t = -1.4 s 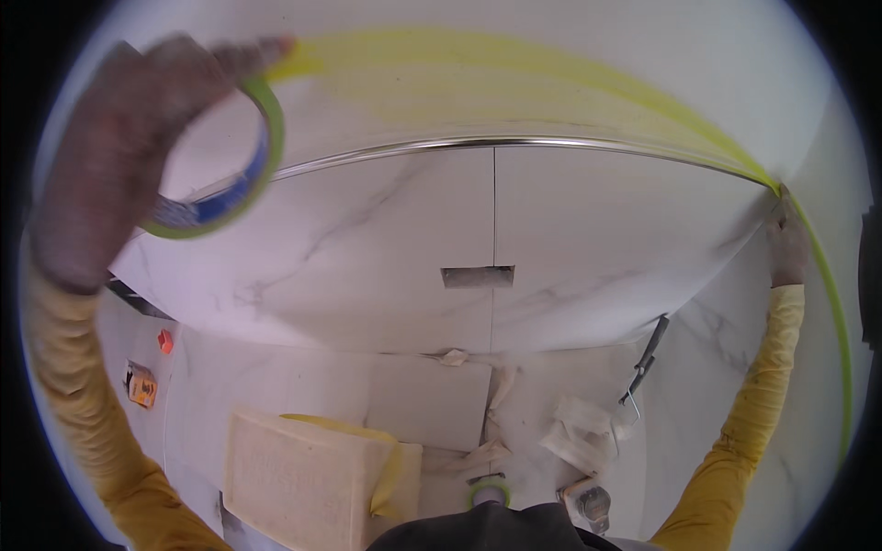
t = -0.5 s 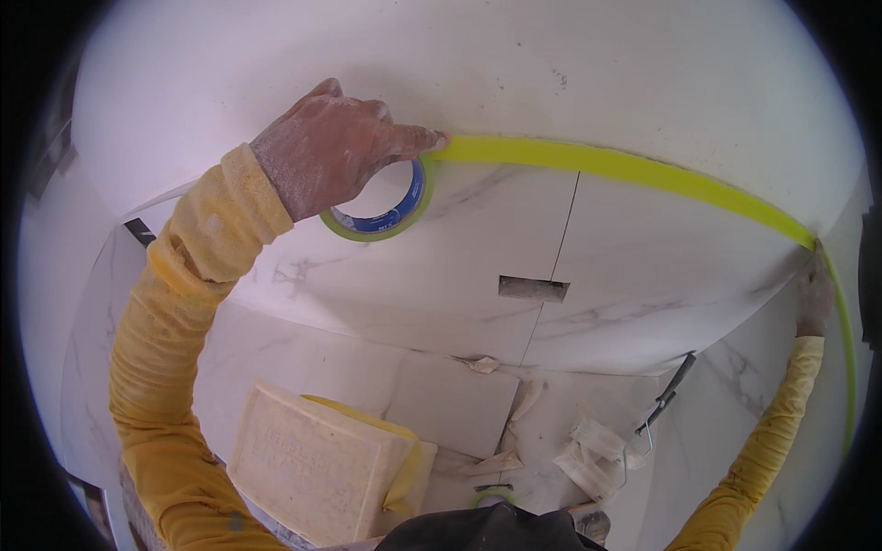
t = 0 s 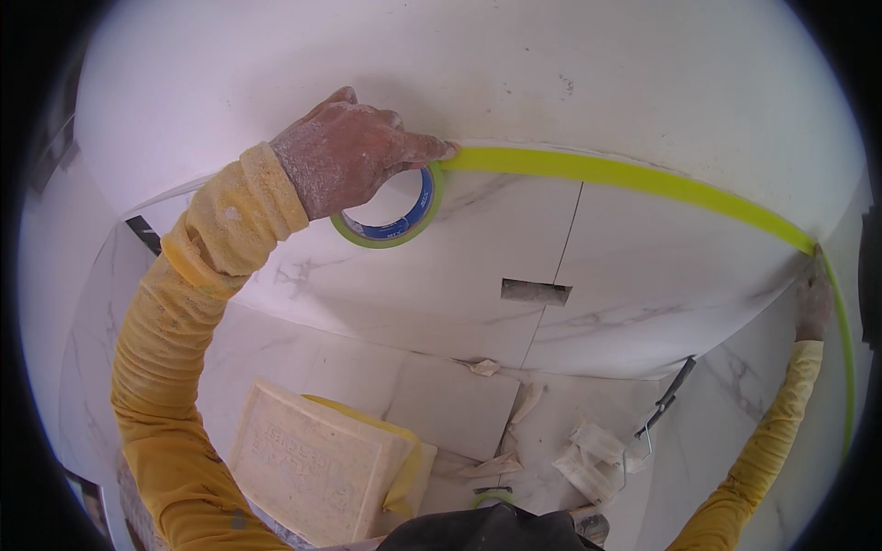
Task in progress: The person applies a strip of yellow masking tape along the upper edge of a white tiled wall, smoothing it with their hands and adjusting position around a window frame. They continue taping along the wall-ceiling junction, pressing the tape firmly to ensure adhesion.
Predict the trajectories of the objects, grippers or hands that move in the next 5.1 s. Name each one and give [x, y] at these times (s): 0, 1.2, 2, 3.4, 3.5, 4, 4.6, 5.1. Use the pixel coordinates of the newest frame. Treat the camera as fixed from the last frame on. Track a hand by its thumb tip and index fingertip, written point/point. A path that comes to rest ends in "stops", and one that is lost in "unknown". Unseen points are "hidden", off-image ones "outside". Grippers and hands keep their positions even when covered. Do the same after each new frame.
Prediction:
left hand: [408, 163]/[437, 152] [407, 161]/[439, 146] [411, 155]/[446, 146] [398, 156]/[430, 140] [400, 157]/[434, 139] [391, 156]/[421, 143] [419, 150]/[442, 143] [413, 152]/[440, 139]
right hand: [809, 275]/[820, 241] [808, 276]/[818, 243] [807, 274]/[819, 240] [793, 262]/[805, 228] [778, 255]/[789, 217] [717, 227]/[732, 186] [695, 188]/[719, 151] [781, 274]/[806, 247]

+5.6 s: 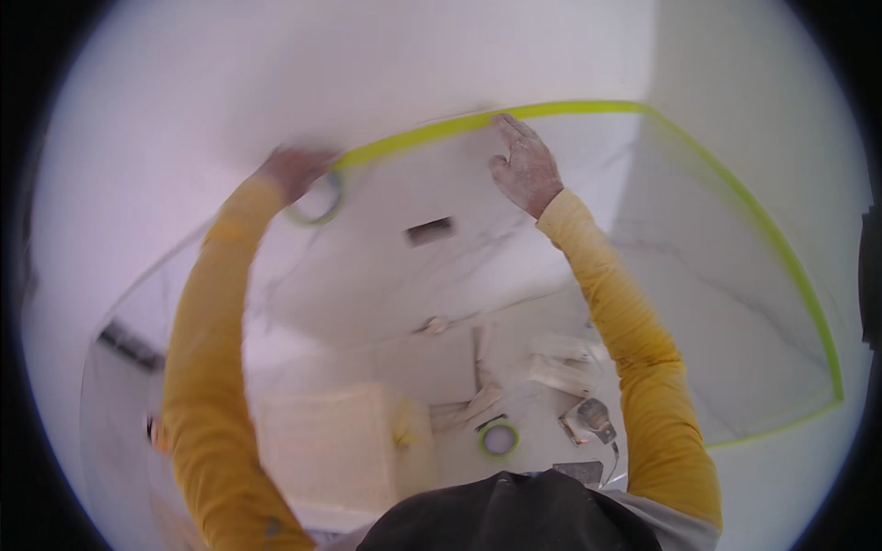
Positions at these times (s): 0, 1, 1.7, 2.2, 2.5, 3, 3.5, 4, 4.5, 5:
yellow-green masking tape roll: [314, 196] [271, 165] [143, 243] [149, 231] [128, 267] [121, 282] [132, 287] stops
left hand: [317, 173]/[338, 155] [252, 169]/[268, 130] [127, 249]/[124, 241] [119, 223]/[125, 222] [115, 252]/[104, 257] [133, 263]/[105, 258] [143, 272]/[119, 263] [146, 273]/[123, 261] stops
right hand: [504, 154]/[502, 118] [412, 152]/[396, 133] [436, 147]/[412, 118] [469, 142]/[453, 114] [461, 142]/[441, 112] [465, 160]/[435, 121] [488, 163]/[461, 119] [500, 161]/[471, 117] stops

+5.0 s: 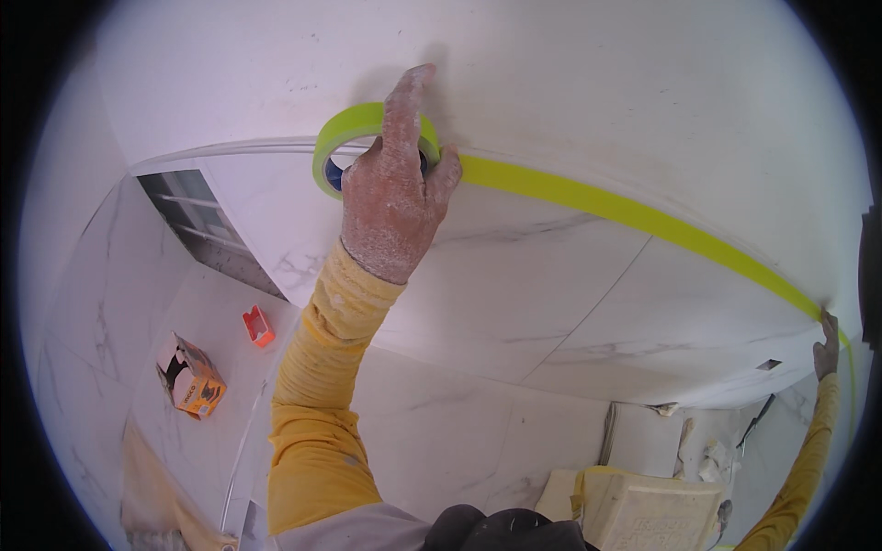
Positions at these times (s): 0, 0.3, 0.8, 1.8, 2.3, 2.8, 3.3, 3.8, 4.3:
yellow-green masking tape roll: [376, 152] [376, 153] [382, 153] [365, 155] [309, 129] [244, 68] [360, 138] [362, 144] [367, 148]
left hand: [446, 155]/[421, 70] [446, 150]/[422, 65] [451, 151]/[434, 69] [423, 138]/[412, 78] [340, 128]/[332, 74] [299, 82]/[287, 31] [423, 137]/[395, 65] [433, 142]/[400, 70] [436, 146]/[417, 71]

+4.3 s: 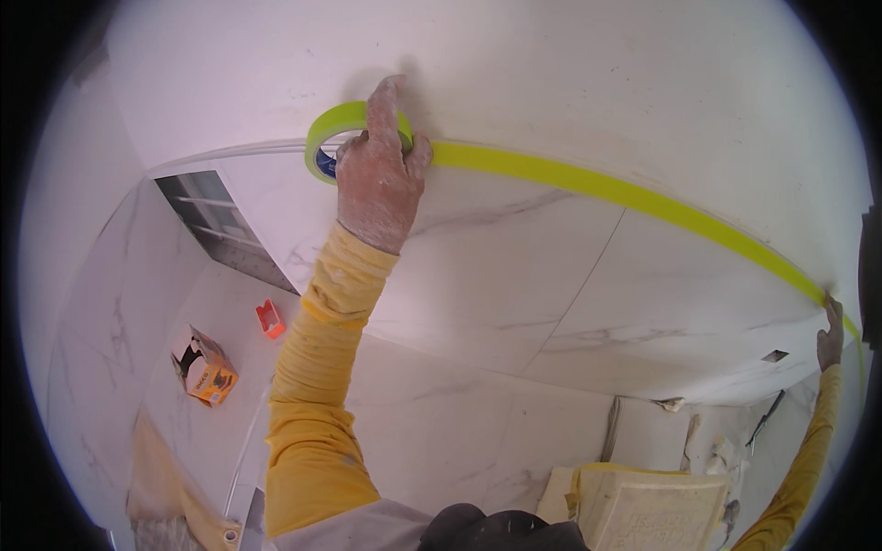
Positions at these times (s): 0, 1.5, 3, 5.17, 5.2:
yellow-green masking tape roll: [358, 143] [343, 151] [362, 148] [467, 158] [459, 162]
left hand: [420, 140]/[397, 76] [396, 125]/[380, 85] [424, 136]/[401, 85] outside outside
right hand: [826, 340]/[828, 295] [817, 324]/[820, 284] [537, 231]/[543, 173] [498, 141]/[492, 117] [496, 143]/[490, 119]

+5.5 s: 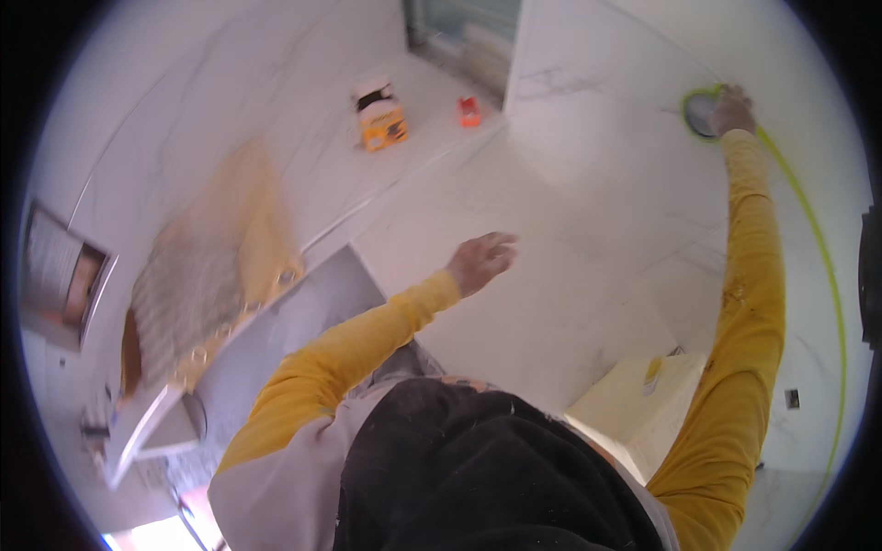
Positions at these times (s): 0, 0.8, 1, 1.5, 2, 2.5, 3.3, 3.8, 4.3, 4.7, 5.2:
yellow-green masking tape roll: [707, 113] [684, 73] [680, 53] [681, 29] outside outside outside outside outside stops
left hand: [510, 260]/[511, 241] [643, 41]/[677, 64] [644, 17]/[674, 39] [673, 7]/[673, 9] outside outside outside outside outside stops
right hand: [719, 101]/[721, 86] [735, 133]/[734, 96] [728, 123]/[728, 88] [726, 120]/[726, 85] [724, 121]/[722, 84] [742, 139]/[734, 96] [754, 156]/[746, 101] [755, 160]/[752, 111] [555, 16]/outside [530, 5]/outside [491, 2]/outside

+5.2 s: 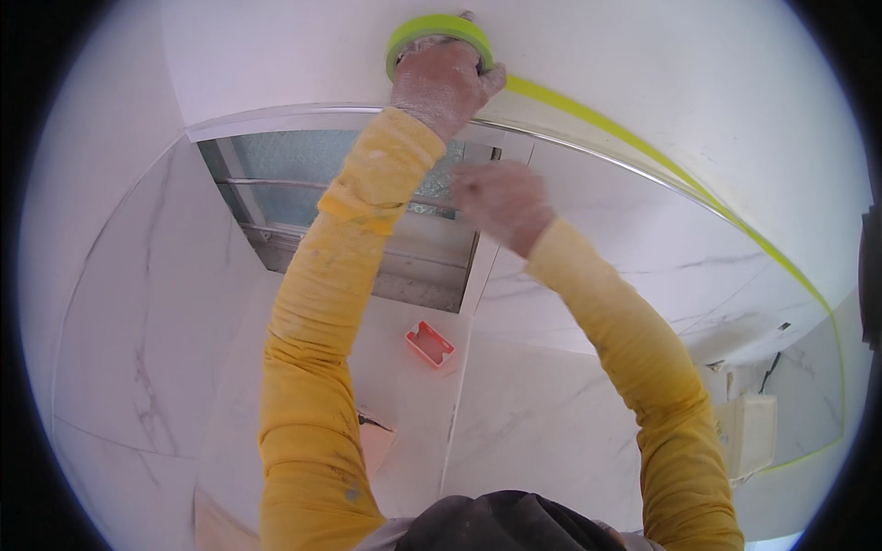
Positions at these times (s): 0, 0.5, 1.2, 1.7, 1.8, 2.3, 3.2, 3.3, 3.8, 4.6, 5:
yellow-green masking tape roll: [438, 51] [445, 51] [456, 52] [459, 53] [457, 53] [457, 50] [461, 45] [479, 46] [447, 43] [425, 88] [425, 91]
left hand: [505, 73]/[464, 76] [512, 71]/[463, 73] [511, 61]/[484, 65] [511, 61]/[487, 63] [511, 62]/[489, 64] [510, 62]/[487, 63] [520, 72]/[484, 70] [528, 72]/[493, 73] [509, 71]/[475, 71] [474, 101]/[456, 58] [469, 112]/[459, 66]
right hand: [459, 200]/[468, 183] [532, 122]/[542, 141] [542, 119]/[555, 133] [538, 120]/[549, 134] [524, 120]/[535, 134] [507, 109]/[516, 126] [468, 169]/[490, 122] [399, 180]/[400, 140] [410, 231]/[405, 208] [561, 428]/[567, 413] [542, 453]/[558, 430]

